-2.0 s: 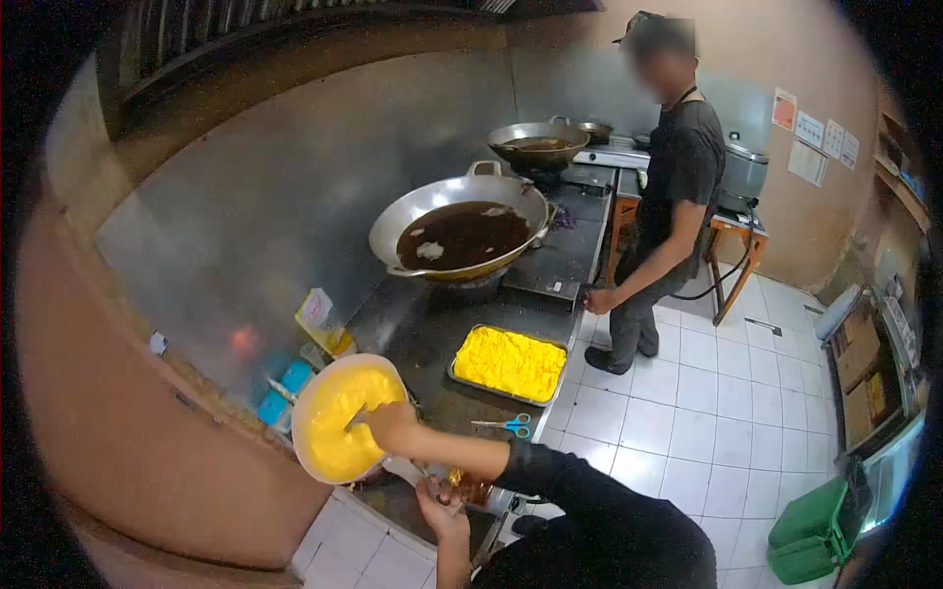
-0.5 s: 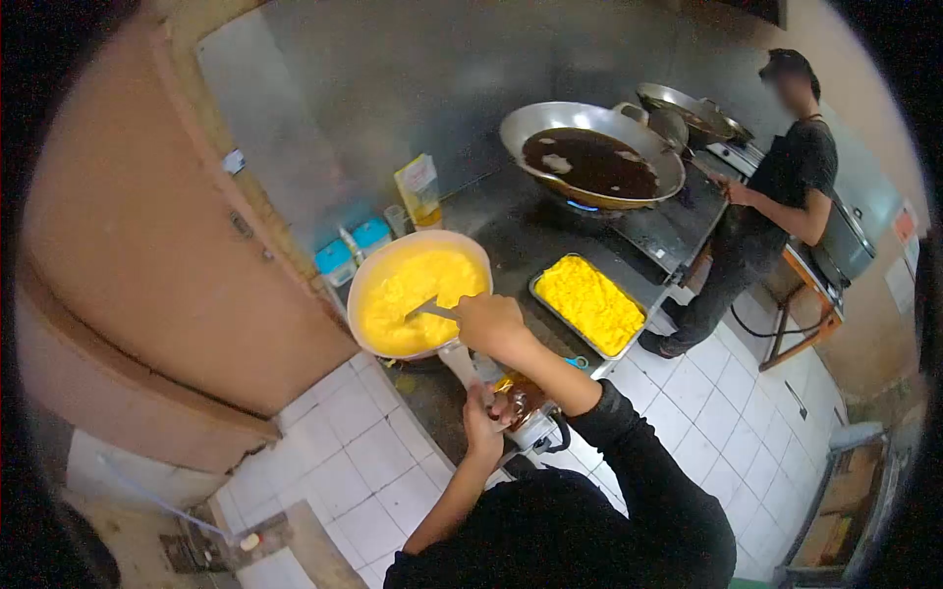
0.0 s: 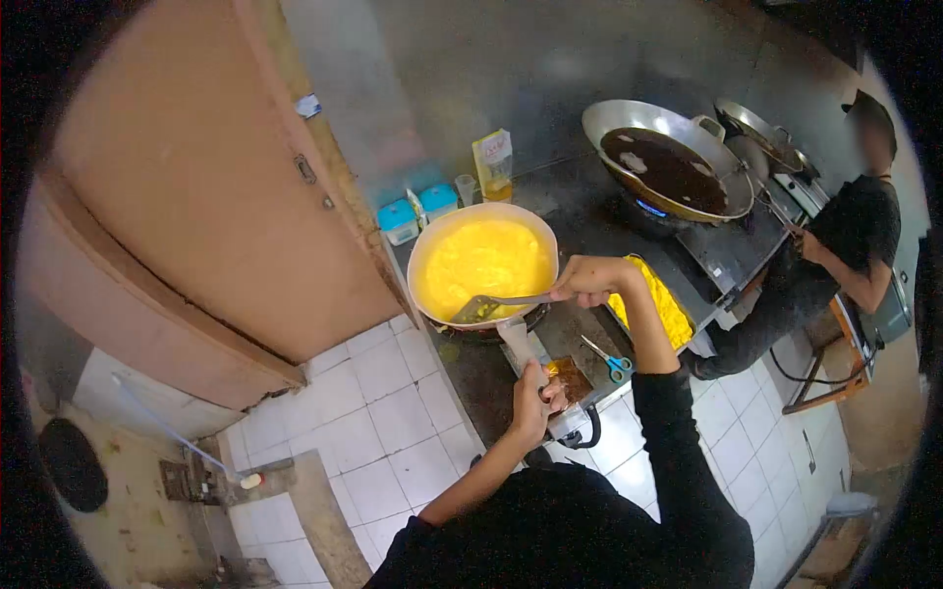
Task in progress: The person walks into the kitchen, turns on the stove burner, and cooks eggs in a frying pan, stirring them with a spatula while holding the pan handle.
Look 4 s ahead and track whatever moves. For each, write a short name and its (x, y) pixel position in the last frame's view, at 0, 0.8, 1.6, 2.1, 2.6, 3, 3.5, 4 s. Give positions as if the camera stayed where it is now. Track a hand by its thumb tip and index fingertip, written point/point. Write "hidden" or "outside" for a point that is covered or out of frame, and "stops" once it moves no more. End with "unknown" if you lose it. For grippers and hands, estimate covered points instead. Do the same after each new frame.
grey slotted spatula: (513, 300) (493, 248) (462, 236) (496, 259) (530, 293) (513, 254) (504, 281) (525, 302)
left hand: (533, 362)/(547, 372) (518, 366)/(527, 379) stops
right hand: (555, 297)/(565, 303) (514, 265)/(515, 267) (490, 228)/(497, 229) (507, 236)/(516, 220) (555, 304)/(557, 289) (533, 285)/(532, 278) (526, 303)/(521, 293) (556, 302)/(561, 294)

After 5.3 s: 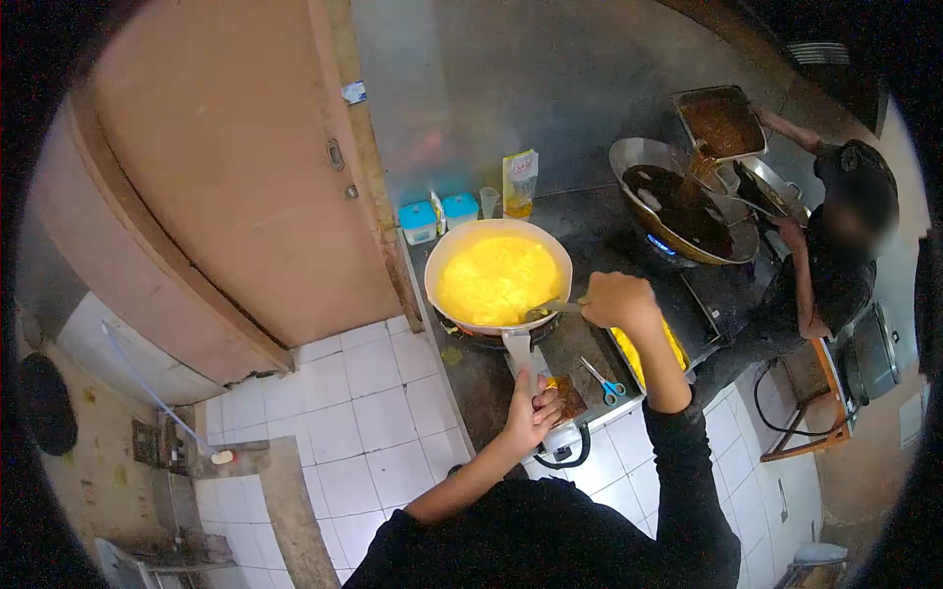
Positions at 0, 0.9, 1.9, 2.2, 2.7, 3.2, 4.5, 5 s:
grey slotted spatula: (558, 306) (512, 265) (540, 263) (518, 247) (510, 248) (533, 303) (537, 312) (503, 263)
right hand: (588, 301)/(599, 297) (529, 268)/(540, 264) (562, 286)/(564, 281) (559, 252)/(536, 239) (554, 227)/(533, 225) (561, 306)/(565, 300) (563, 309)/(574, 307) (516, 289)/(519, 284)

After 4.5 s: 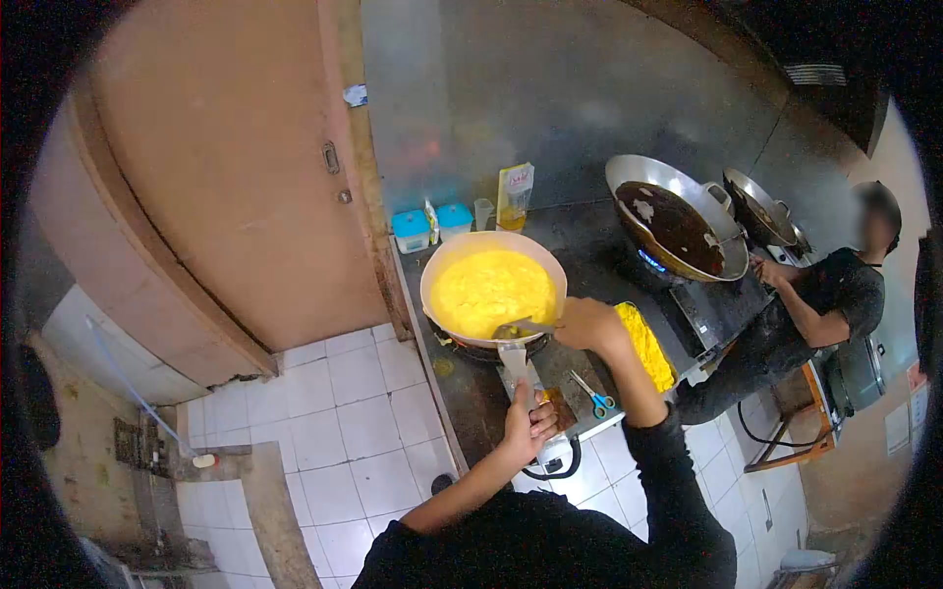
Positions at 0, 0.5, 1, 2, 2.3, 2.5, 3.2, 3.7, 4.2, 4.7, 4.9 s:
grey slotted spatula: (536, 327) (501, 277) (505, 311) (486, 274) (541, 258) (541, 263) (477, 258) (508, 280) (533, 316) (507, 269) (497, 288)
right hand: (562, 324)/(572, 323) (514, 304)/(517, 298) (535, 322)/(536, 316) (501, 296)/(508, 303) (558, 277)/(561, 278) (558, 282)/(563, 282) (497, 243)/(505, 247) (528, 257)/(539, 250) (555, 329)/(558, 325) (519, 291)/(523, 287) (514, 304)/(519, 301)

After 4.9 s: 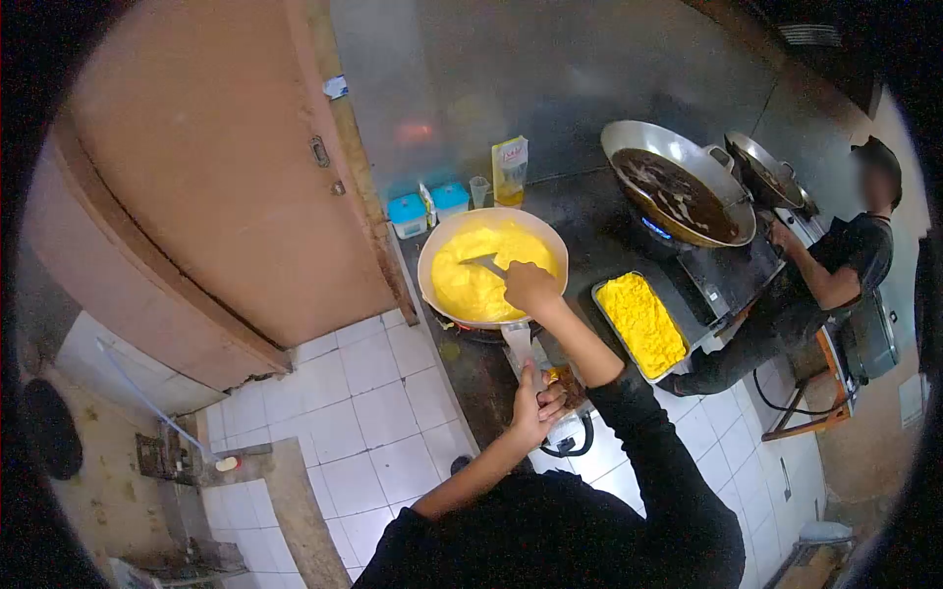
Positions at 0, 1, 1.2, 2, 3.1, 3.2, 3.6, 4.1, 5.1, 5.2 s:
grey slotted spatula: (494, 268) (500, 247) (486, 261) (496, 307) (553, 304) (542, 303) (531, 251) (534, 273) (506, 246) (502, 247)
right hand: (511, 284)/(517, 280) (516, 273)/(518, 269) (507, 280)/(512, 277) (523, 317)/(529, 314) (579, 300)/(585, 295) (567, 304)/(573, 300) (546, 272)/(550, 272) (558, 283)/(561, 278) (527, 255)/(534, 251) (522, 258)/(530, 254)

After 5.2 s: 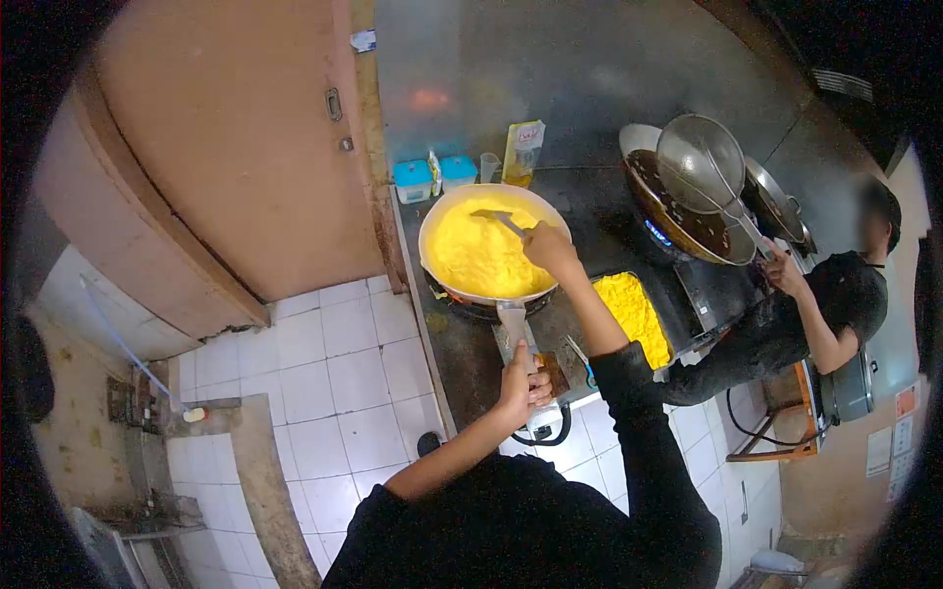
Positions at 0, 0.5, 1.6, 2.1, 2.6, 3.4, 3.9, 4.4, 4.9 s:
grey slotted spatula: (510, 224) (562, 280) (527, 252) (494, 272) (493, 241) (512, 254) (506, 245) (525, 293) (492, 233)
right hand: (529, 237)/(536, 235) (584, 274)/(598, 274) (559, 264)/(560, 260) (515, 292)/(523, 289) (514, 259)/(517, 255) (531, 276)/(535, 270) (528, 262)/(535, 261) (547, 295)/(552, 288) (507, 256)/(510, 252)

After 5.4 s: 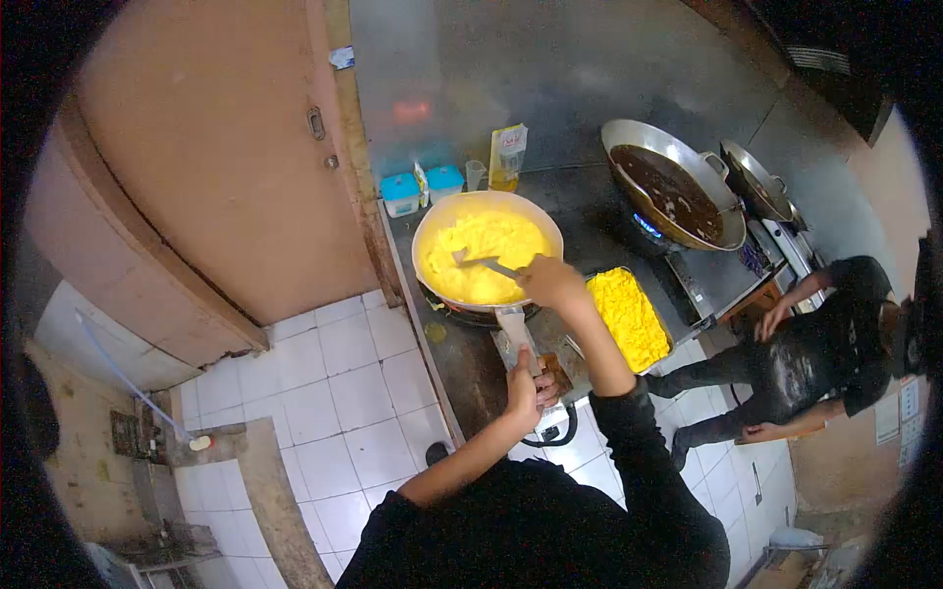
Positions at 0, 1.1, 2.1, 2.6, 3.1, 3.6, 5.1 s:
grey slotted spatula: (497, 267) (465, 232) (552, 235) (493, 276) (497, 242) (545, 285) (548, 254)
right hand: (522, 277)/(531, 272) (497, 212)/(507, 206) (587, 251)/(592, 251) (510, 304)/(516, 299) (514, 259)/(517, 255) (566, 287)/(571, 283) (554, 282)/(557, 278)

